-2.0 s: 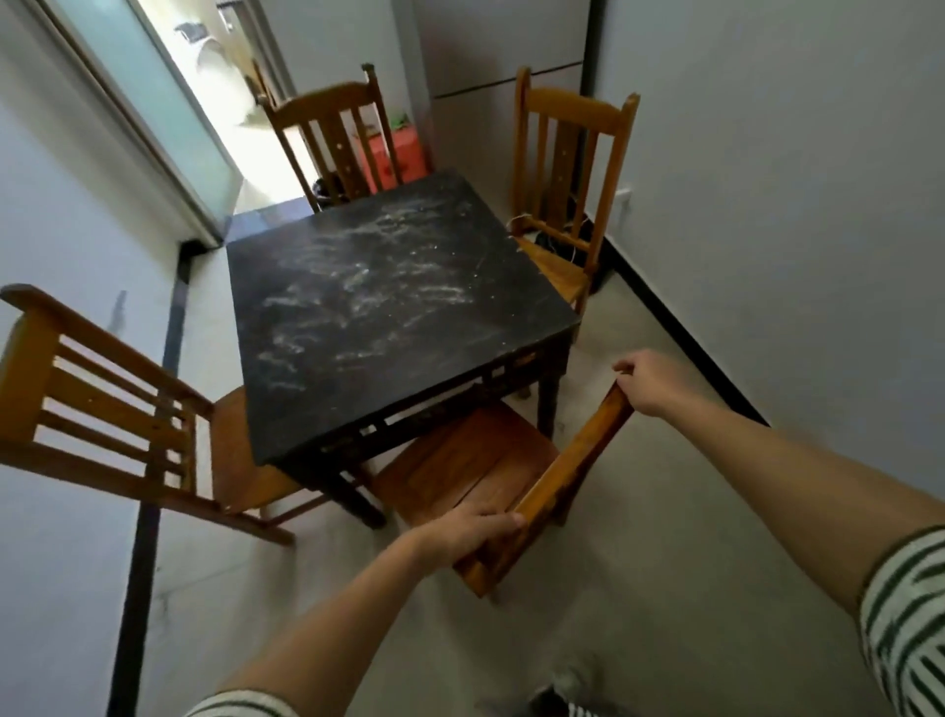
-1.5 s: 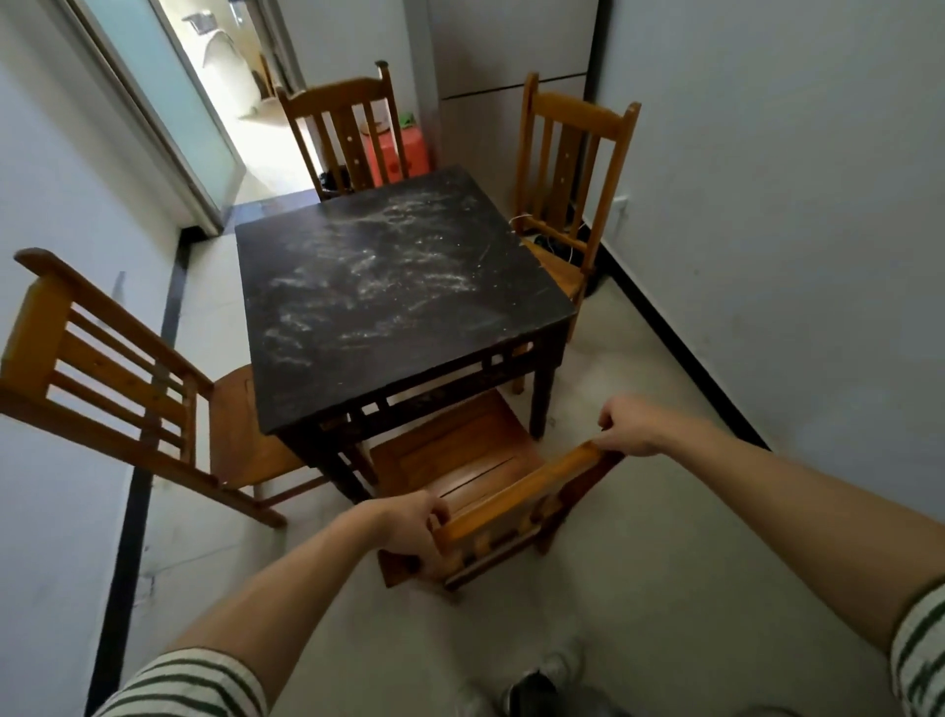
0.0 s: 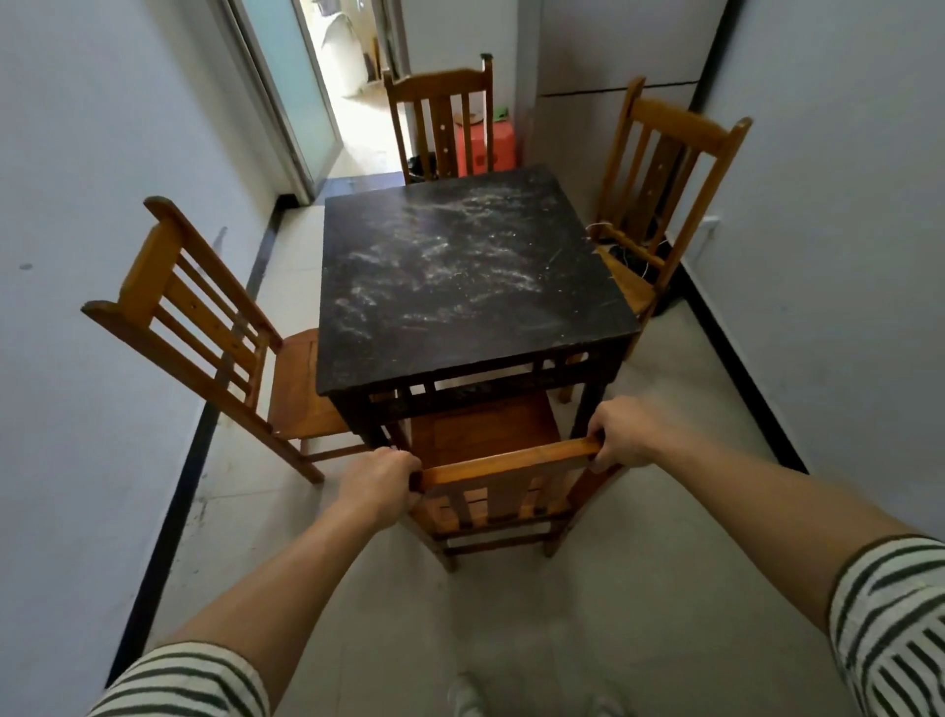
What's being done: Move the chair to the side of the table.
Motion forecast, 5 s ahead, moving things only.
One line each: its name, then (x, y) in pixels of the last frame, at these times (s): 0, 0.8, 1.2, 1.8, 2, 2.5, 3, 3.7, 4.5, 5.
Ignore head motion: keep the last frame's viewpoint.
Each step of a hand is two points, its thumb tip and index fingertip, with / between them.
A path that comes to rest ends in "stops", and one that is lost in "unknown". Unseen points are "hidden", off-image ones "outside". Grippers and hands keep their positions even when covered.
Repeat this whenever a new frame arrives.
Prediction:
honey-colored wooden chair: (644, 229) (644, 229) (644, 229) (644, 229) (644, 229) (644, 229) (630, 215) (649, 231) (662, 242) (659, 239)
left hand: (431, 486)/(428, 479) (625, 372)/(613, 369) (680, 289)/(676, 290) (708, 189)/(701, 192) (721, 163)/(716, 169) (706, 119)/(697, 134) (719, 118)/(691, 140) (756, 158)/(718, 172) (765, 173)/(736, 182) (769, 166)/(734, 179)
right hand: (592, 465)/(597, 454) (771, 378)/(776, 383) (802, 294)/(803, 300) (807, 166)/(809, 171) (793, 135)/(794, 138) (697, 74)/(696, 84) (629, 88)/(623, 93) (669, 102)/(671, 104) (688, 103)/(697, 112) (686, 101)/(695, 111)

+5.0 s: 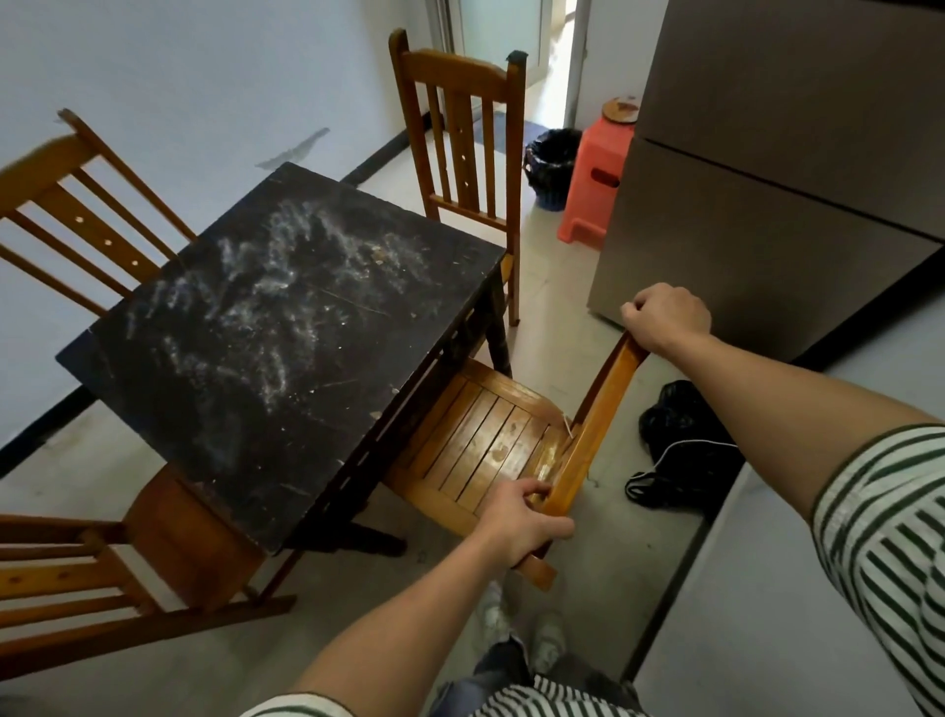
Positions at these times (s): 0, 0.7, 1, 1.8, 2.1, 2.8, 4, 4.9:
left hand: (579, 535)/(559, 492) (454, 493)/(449, 472) (274, 504)/(276, 486) outside outside outside outside (134, 58)/(150, 59)
right hand: (627, 304)/(633, 332) (584, 308)/(603, 312) (425, 350)/(435, 350) outside outside outside outside (156, 69)/(172, 76)

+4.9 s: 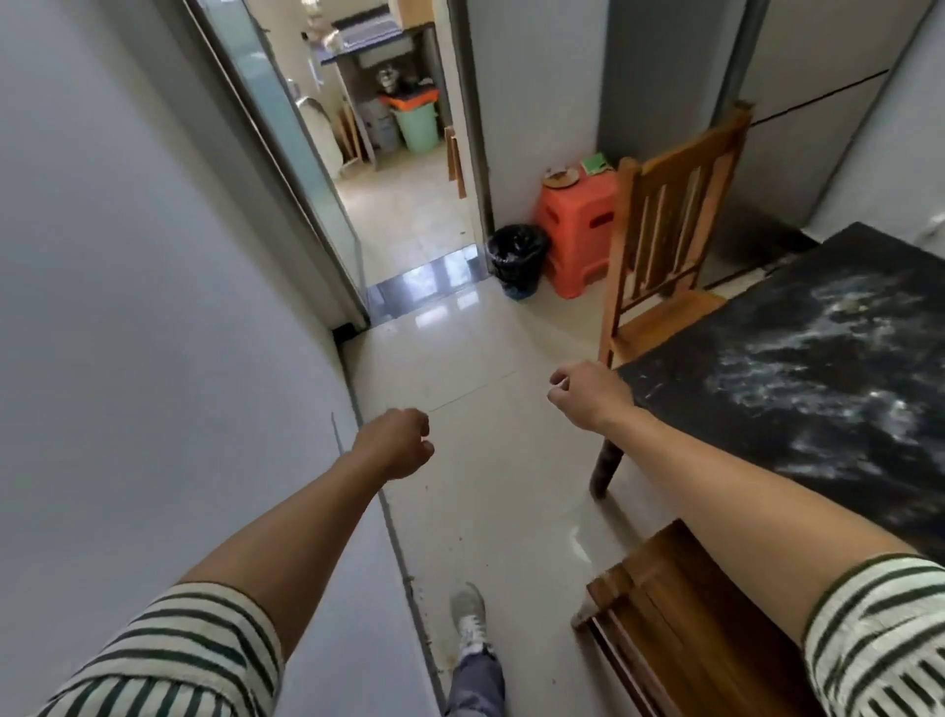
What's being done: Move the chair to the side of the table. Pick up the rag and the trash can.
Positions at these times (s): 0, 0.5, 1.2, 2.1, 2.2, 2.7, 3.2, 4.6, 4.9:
green rag: (595, 164) (595, 164) (595, 164) (595, 164) (595, 164) (595, 164) (595, 167) (530, 244) (530, 239)
left hand: (429, 440)/(424, 426) (424, 276)/(426, 270) (436, 169)/(436, 170) (530, 123)/(533, 130) (540, 131)/(542, 139) (565, 172)/(563, 170) (567, 179)/(561, 176) (493, 247)/(493, 250) (492, 235)/(494, 237)
right hand: (548, 387)/(550, 381) (531, 271)/(535, 274) (519, 156)/(522, 160) (591, 124)/(594, 128) (594, 129)/(599, 139) (600, 159)/(616, 159) (599, 166)/(604, 168) (534, 248)/(533, 246) (533, 241)/(531, 243)

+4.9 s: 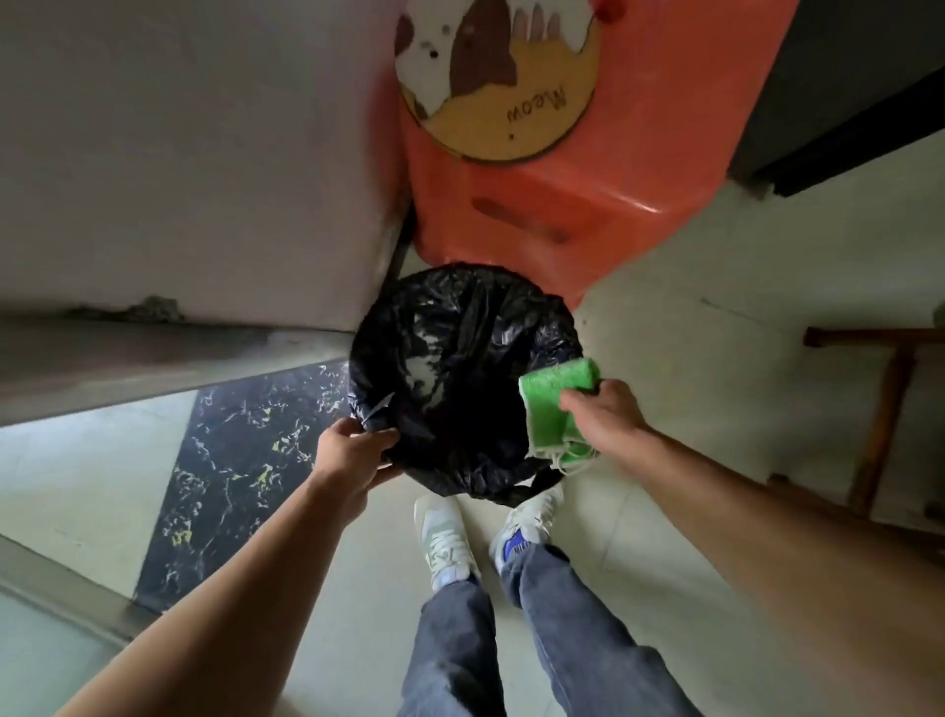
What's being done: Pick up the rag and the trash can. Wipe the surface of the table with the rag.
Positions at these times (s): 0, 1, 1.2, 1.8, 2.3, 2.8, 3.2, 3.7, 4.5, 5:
green rag: (557, 409) outside outside outside outside outside outside outside outside outside
trash can with black liner: (465, 381) outside outside outside (889, 660) outside stops
left hand: (392, 441)/(391, 425) outside outside outside (852, 664)/(848, 622) outside outside unknown
right hand: (562, 399)/(566, 413) outside outside outside outside outside outside outside outside outside

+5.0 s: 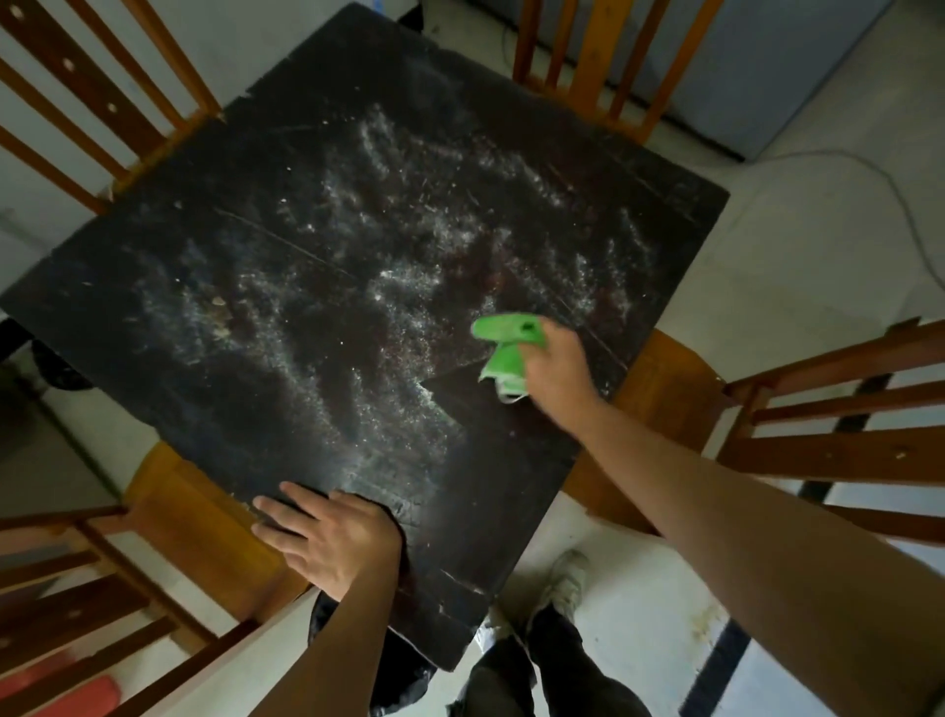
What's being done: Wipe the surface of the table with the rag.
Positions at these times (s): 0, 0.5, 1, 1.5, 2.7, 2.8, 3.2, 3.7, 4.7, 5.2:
green rag: (506, 347) (609, 309) (513, 300) (535, 271) (508, 228) (448, 256) (588, 147) (477, 209) (424, 287) (516, 135)
left hand: (335, 493)/(295, 490) (334, 492)/(293, 489) (333, 493)/(290, 490) (332, 493)/(290, 490) (510, 373)/(500, 343) (508, 375)/(500, 342) (511, 377)/(500, 337) (513, 378)/(503, 341) (344, 329)/(324, 284) (342, 302)/(296, 236)
right hand: (521, 348)/(509, 333) (602, 336)/(606, 297) (529, 312)/(518, 275) (548, 301)/(544, 257) (532, 259)/(514, 219) (477, 280)/(449, 247) (601, 145)/(589, 125) (504, 230)/(480, 199) (453, 290)/(419, 270) (533, 155)/(530, 121)

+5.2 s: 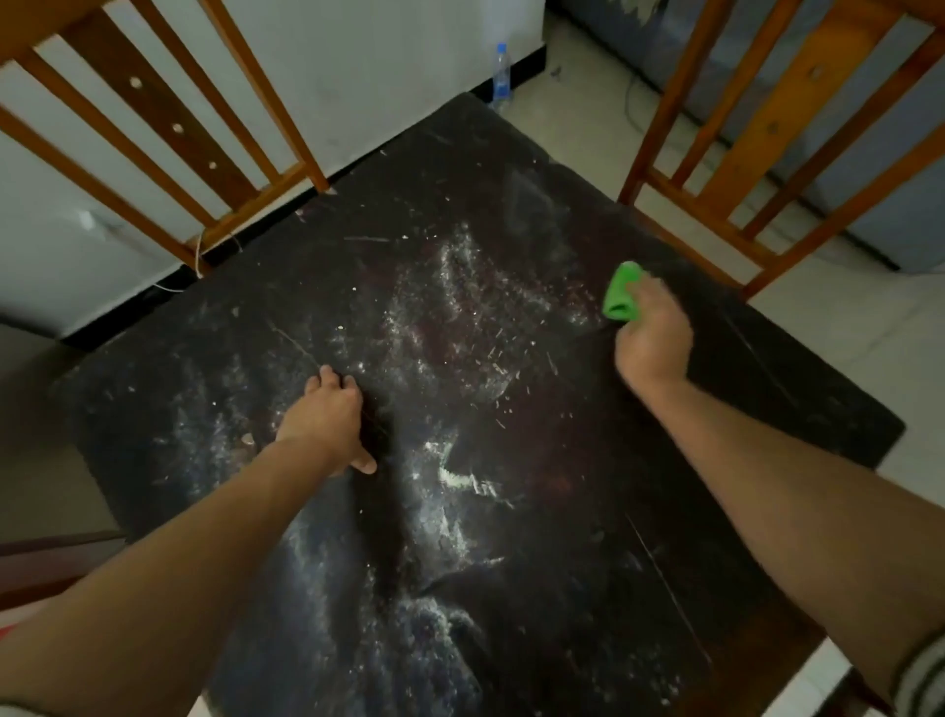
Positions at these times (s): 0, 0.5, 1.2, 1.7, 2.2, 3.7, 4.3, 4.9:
green rag: (622, 293) (489, 428) (451, 478) (568, 196) (439, 450) (435, 209) (440, 341) (395, 199)
left hand: (375, 467)/(344, 372) (377, 461)/(345, 366) (376, 461)/(344, 367) (376, 458)/(343, 365) (373, 461)/(343, 367) (370, 457)/(341, 364) (319, 448)/(270, 350) (316, 450)/(271, 351)
right hand: (638, 321)/(643, 279) (515, 444)/(481, 409) (473, 493)/(440, 454) (579, 210)/(578, 198) (458, 455)/(426, 426) (462, 228)/(442, 198) (457, 348)/(430, 323) (425, 215)/(402, 191)

